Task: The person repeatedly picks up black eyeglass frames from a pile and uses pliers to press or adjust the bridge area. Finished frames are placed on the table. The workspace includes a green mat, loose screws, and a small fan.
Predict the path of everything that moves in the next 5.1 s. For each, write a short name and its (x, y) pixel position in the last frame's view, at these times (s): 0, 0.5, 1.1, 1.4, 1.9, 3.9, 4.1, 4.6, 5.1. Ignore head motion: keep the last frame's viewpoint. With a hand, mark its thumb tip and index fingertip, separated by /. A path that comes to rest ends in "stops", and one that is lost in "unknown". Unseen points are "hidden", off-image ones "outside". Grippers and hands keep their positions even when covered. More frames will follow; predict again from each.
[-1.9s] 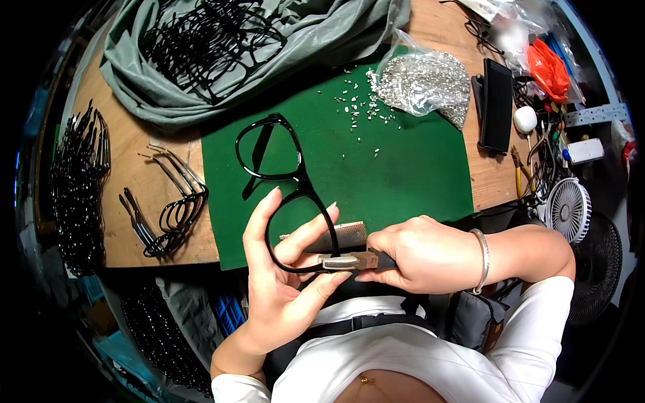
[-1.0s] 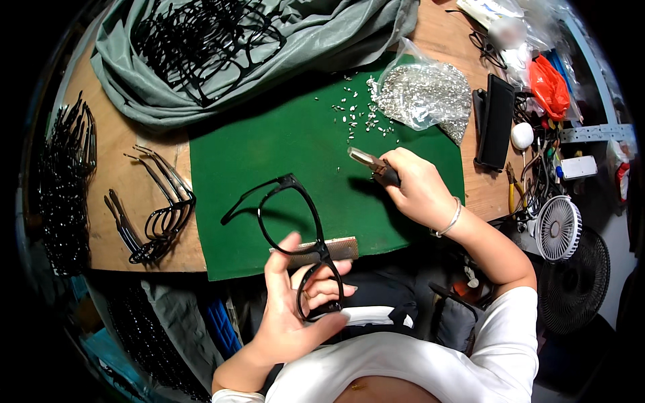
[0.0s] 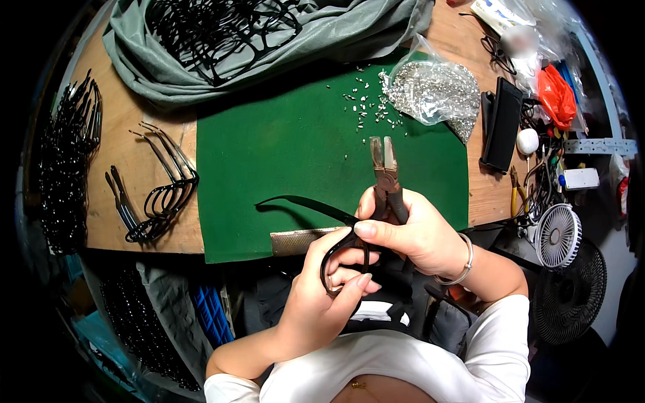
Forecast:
black-handled pliers: (388, 186) (391, 263) (375, 265) (380, 213) (380, 200) (386, 190) (379, 201) (399, 226) (367, 263)
black eyeglass frame: (358, 257) (341, 292) (345, 301) (346, 293) (178, 191) (182, 206) stops
black eyeglass frame: hidden hidden hidden hidden hidden (320, 163) (329, 159) (303, 170) (313, 172)
left hand: (363, 279)/(348, 229) (335, 314)/(343, 266) (340, 318)/(347, 272) (342, 309)/(346, 258) (179, 191)/(170, 170) (363, 253)/(294, 177) (364, 260)/(301, 174) (342, 281)/(276, 181) (342, 274)/(282, 179)
right hand: (364, 225)/(365, 224) (385, 288)/(382, 272) (376, 286)/(386, 264) (379, 234)/(380, 219) (376, 218)/(378, 207) (363, 237)/(366, 232) (360, 247)/(351, 238) (382, 266)/(377, 250) (364, 285)/(380, 265)

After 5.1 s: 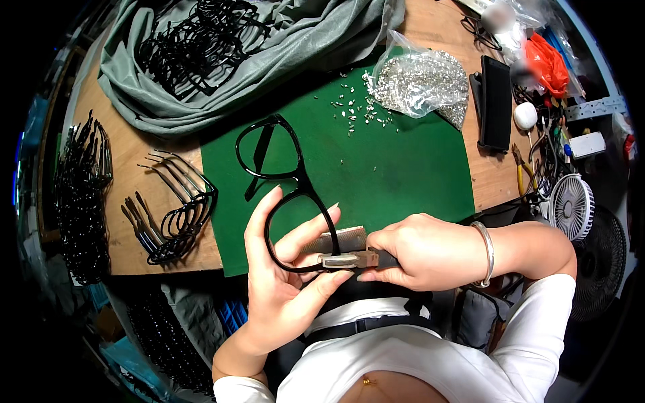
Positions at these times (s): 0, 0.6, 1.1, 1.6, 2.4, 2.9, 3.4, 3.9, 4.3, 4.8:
black-handled pliers: (369, 260) (374, 187) (344, 148) (369, 203) (389, 256) (374, 253) (369, 202) (380, 189) (374, 188) (382, 184)
black eyeglass frame: (302, 181) (291, 217) (318, 253) (343, 249) (344, 287) (349, 293) (340, 291) (207, 206) (192, 243) (157, 330)
left hand: (342, 273)/(276, 192) (329, 286)/(270, 218) (324, 303)/(305, 247) (357, 266)/(327, 227) (340, 306)/(338, 258) (345, 306)/(343, 263) (336, 306)/(327, 254) (206, 202)/(190, 185) (195, 240)/(169, 218) (120, 334)/(130, 317)
right hand: (368, 281)/(384, 261) (377, 198)/(376, 188) (356, 163)/(357, 154) (343, 228)/(348, 218) (380, 278)/(379, 267) (372, 272)/(386, 248) (367, 222)/(372, 204) (374, 211)/(382, 200) (368, 207)/(374, 197) (374, 207)/(379, 196)

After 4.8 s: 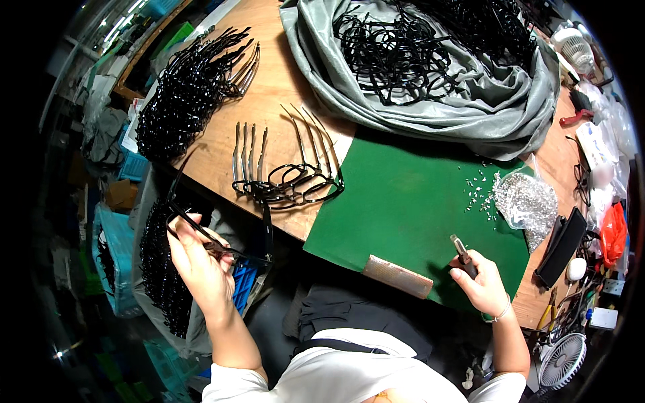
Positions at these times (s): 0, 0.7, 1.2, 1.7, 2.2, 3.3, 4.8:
black-handled pliers: (466, 259) (491, 259) (478, 253) (480, 272) (473, 262) (463, 224) (467, 266)
black eyeglass frame: (217, 246) (287, 192) hidden hidden hidden hidden hidden
nested stack of black eyeglass frames: (284, 181) (283, 175) (227, 162) stops
black eyeglass frame: hidden hidden hidden hidden hidden (404, 225) (438, 222)
left hand: (175, 223)/(196, 217) (313, 190)/(300, 170) (233, 181)/(232, 155) (414, 130)/(410, 115) (423, 96)/(414, 92) (403, 307)/(374, 210) (433, 301)/(420, 225)
right hand: (452, 271)/(457, 266) (466, 264)/(469, 264) (464, 267)/(463, 253) (459, 266)/(462, 266) (453, 266)/(456, 259) (464, 239)/(471, 231) (439, 287)/(440, 288)

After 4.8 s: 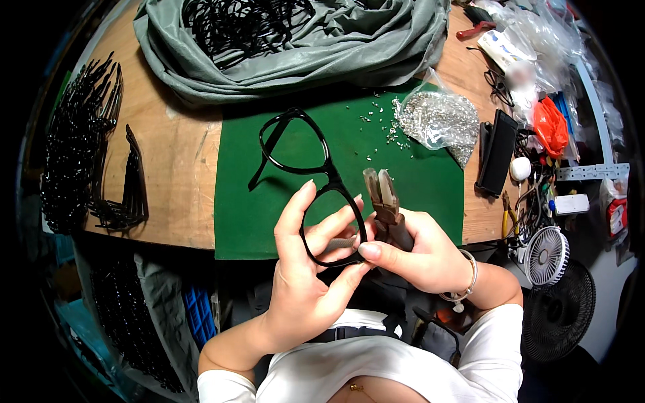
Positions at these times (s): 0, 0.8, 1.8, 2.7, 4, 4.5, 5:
black-handled pliers: (389, 213) (374, 279) (390, 182) (392, 205) (385, 226) (381, 218) (405, 194)
black eyeglass frame: (332, 176) (322, 194) (325, 251) (364, 266) (343, 293) (209, 202) (218, 212)
left hand: (365, 266)/(309, 188) (347, 287)/(296, 195) (343, 302)/(310, 232) (367, 289)/(357, 243) (347, 300)/(349, 257) (234, 159)/(229, 132) (251, 37)/(259, 69)
right hand: (364, 249)/(368, 247) (372, 302)/(381, 287) (396, 194)/(398, 184) (370, 235)/(371, 238) (384, 246)/(383, 234) (377, 233)/(381, 220) (400, 206)/(403, 196)

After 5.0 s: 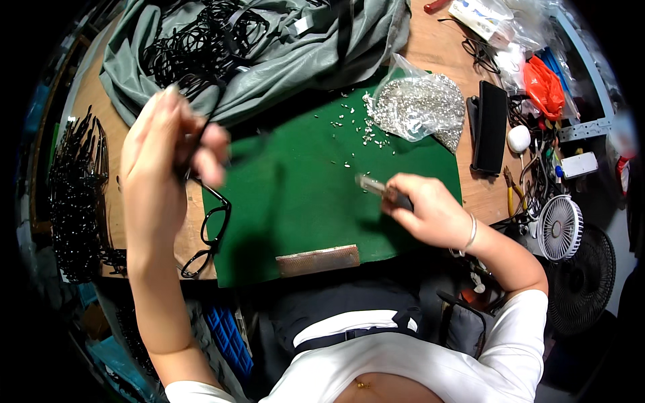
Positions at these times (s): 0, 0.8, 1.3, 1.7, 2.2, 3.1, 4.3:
black-handled pliers: (391, 195) (396, 237) (384, 218) (389, 229) (372, 282) (362, 186) (387, 247)
black eyeglass frame: (214, 101) (326, 198) (322, 198) (302, 209) (319, 214) (335, 275) (337, 311)
left hand: (174, 92)/(195, 117) (362, 274)/(299, 211) (362, 271)/(301, 210) (354, 295)/(278, 212) (347, 297)/(283, 214) (350, 326)/(320, 265) (342, 325)/(334, 274)
right hand: (387, 209)/(389, 197) (373, 260)/(374, 247) (363, 257)/(367, 256) (374, 275)/(369, 270) (371, 307)/(383, 288) (373, 194)/(372, 182) (371, 287)/(372, 274)

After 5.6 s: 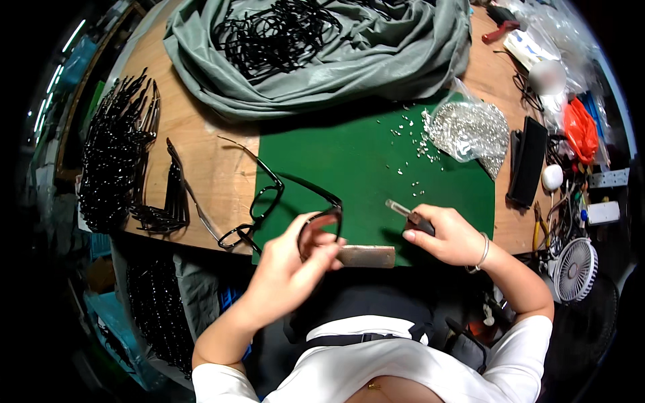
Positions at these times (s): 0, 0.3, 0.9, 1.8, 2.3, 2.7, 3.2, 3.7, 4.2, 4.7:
black-handled pliers: (415, 220) (418, 226) (427, 221) (417, 218) (421, 223) (415, 229) (408, 285) (423, 240) (421, 204) (435, 216)
black eyeglass frame: (329, 230) (243, 201) (238, 204) stops
black eyeglass frame: hidden hidden hidden (363, 204) (371, 193) (376, 192) (369, 201) (365, 192) (363, 254) (370, 265)
left hand: (324, 251)/(323, 219) (255, 192)/(245, 171) (312, 59)/(301, 57) (387, 285)/(332, 202) (394, 268)/(350, 200) (397, 284)/(348, 196) (381, 291)/(342, 203) (381, 273)/(343, 195) (373, 303)/(341, 240) (373, 284)/(366, 252)
right hand: (408, 237)/(413, 228) (409, 239)/(414, 230) (425, 232)/(425, 212) (414, 230)/(421, 221) (399, 254)/(400, 251) (399, 268)/(388, 261) (402, 310)/(408, 298) (417, 258)/(415, 226) (426, 220)/(428, 207) (423, 232)/(427, 223)

